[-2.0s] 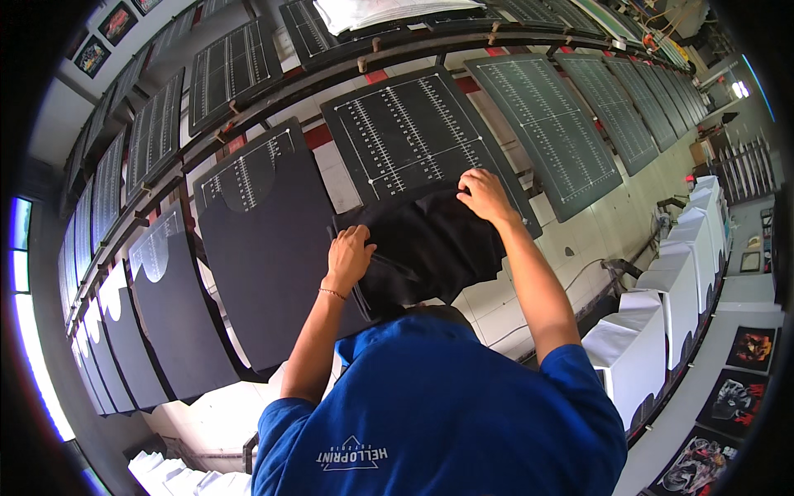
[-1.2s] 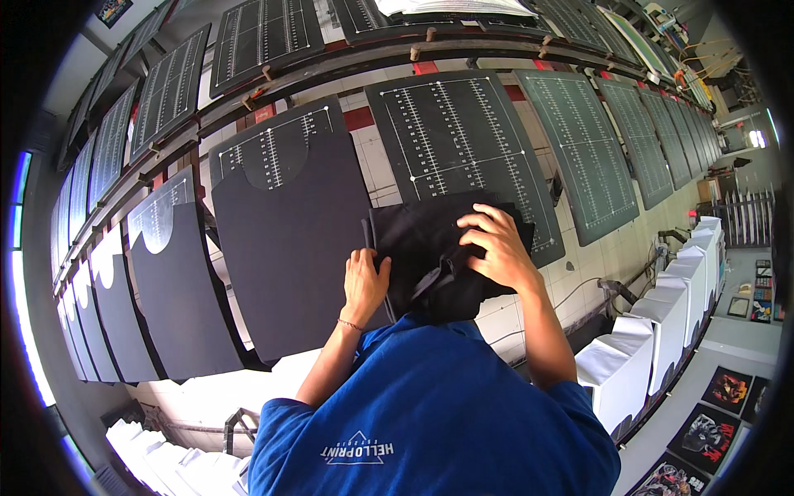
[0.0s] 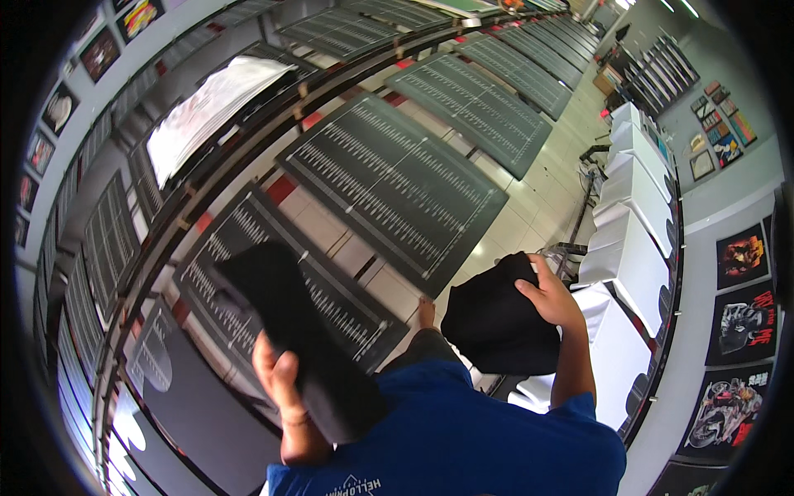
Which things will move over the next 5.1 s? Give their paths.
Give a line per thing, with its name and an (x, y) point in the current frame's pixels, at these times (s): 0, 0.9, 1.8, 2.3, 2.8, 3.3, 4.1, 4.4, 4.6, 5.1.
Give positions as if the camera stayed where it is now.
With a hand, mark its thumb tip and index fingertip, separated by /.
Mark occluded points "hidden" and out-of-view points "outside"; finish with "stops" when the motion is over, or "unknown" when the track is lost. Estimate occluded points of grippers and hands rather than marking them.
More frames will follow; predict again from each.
black shirt panel with neckline: (304, 341) (448, 189) (302, 311) (296, 314) (291, 322) (277, 338) (285, 352) (307, 360) (313, 356) (214, 375)
black fabric piece: (499, 320) (530, 83) stops
left hand: (279, 359)/(273, 321) (446, 181)/(451, 189) (323, 375)/(313, 372) (341, 292)/(336, 292) (298, 319)/(300, 314) (281, 328)/(286, 333) (300, 362)/(303, 361) (270, 375)/(274, 367) (279, 399)/(264, 396) (116, 473)/(112, 464)
right hand: (517, 279)/(523, 258) (443, 189)/(424, 201) (467, 119)/(463, 114) (372, 295)/(370, 297) (313, 277)/(318, 272) (330, 357)/(317, 349) (317, 333)/(317, 332) (292, 311)/(287, 319) (278, 284)/(264, 292) (521, 85)/(514, 84)

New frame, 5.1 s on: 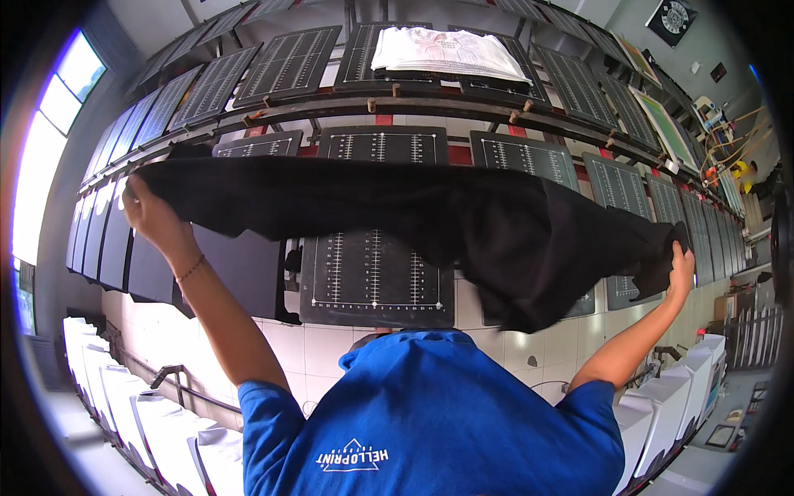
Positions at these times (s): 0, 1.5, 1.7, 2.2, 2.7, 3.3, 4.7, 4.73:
black shirt panel with neckline: (335, 198) (355, 265) (421, 253) (450, 217) (388, 184) (372, 221) (379, 245) (378, 244)
crumpled black shirt panel: (571, 254) (514, 243) stops
left hand: (144, 171)/(148, 165) (388, 305)/(411, 309) (365, 287)/(388, 276) (386, 300)/(398, 238) (289, 125)/(281, 109) (253, 290)/(245, 288) (343, 181)/(343, 166) (344, 180)/(344, 166)
right hand: (670, 238)/(667, 233) (432, 235)/(403, 237) (477, 197)/(411, 187) (581, 126)/(539, 86) (586, 77)/(573, 75) (546, 245)/(539, 242) (404, 180)/(406, 170) (401, 181)/(403, 171)

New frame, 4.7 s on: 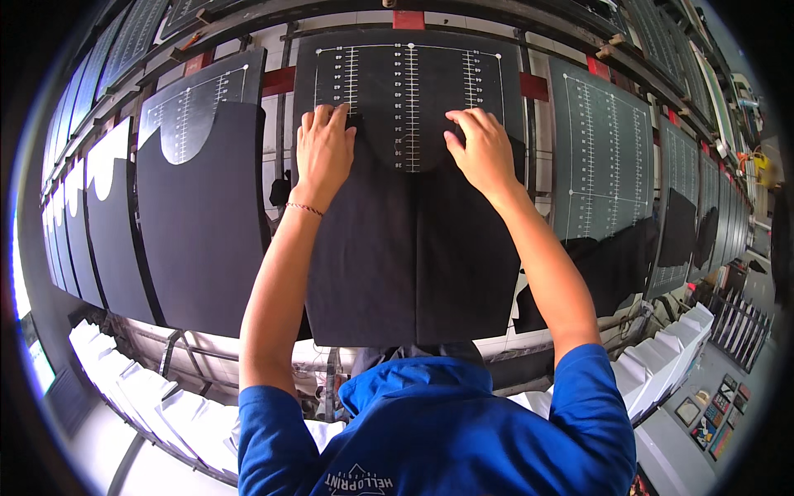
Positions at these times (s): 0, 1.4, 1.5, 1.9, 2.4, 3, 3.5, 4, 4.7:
right hand: (448, 133)/(451, 117) (419, 158)/(411, 151) (423, 160)/(417, 153) (418, 150)/(421, 139) (424, 167)/(427, 163) (418, 164)/(426, 159) (445, 162)/(451, 157) (438, 154)/(445, 151) (478, 134)/(486, 126)

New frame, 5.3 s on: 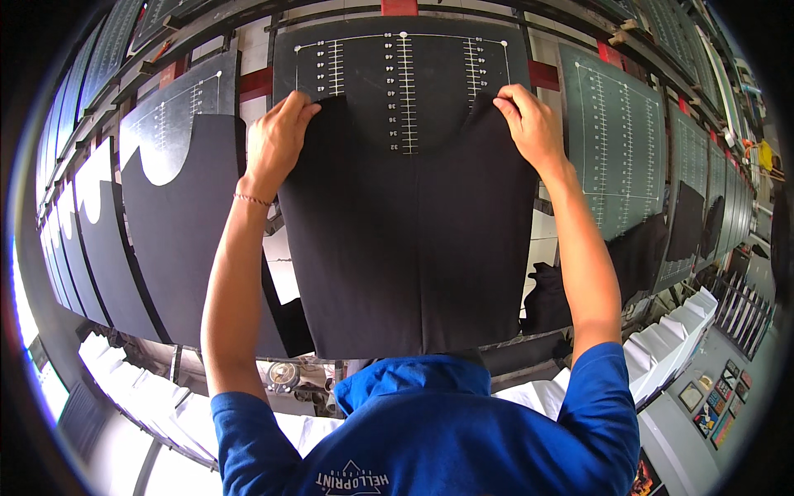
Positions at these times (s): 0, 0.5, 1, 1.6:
left hand: (315, 106)/(305, 107) (320, 94)/(308, 93) (298, 299)/(305, 306) (298, 326)/(299, 334)
right hand: (496, 100)/(504, 98) (484, 88)/(494, 84) (537, 275)/(521, 267) (521, 323)/(522, 320)

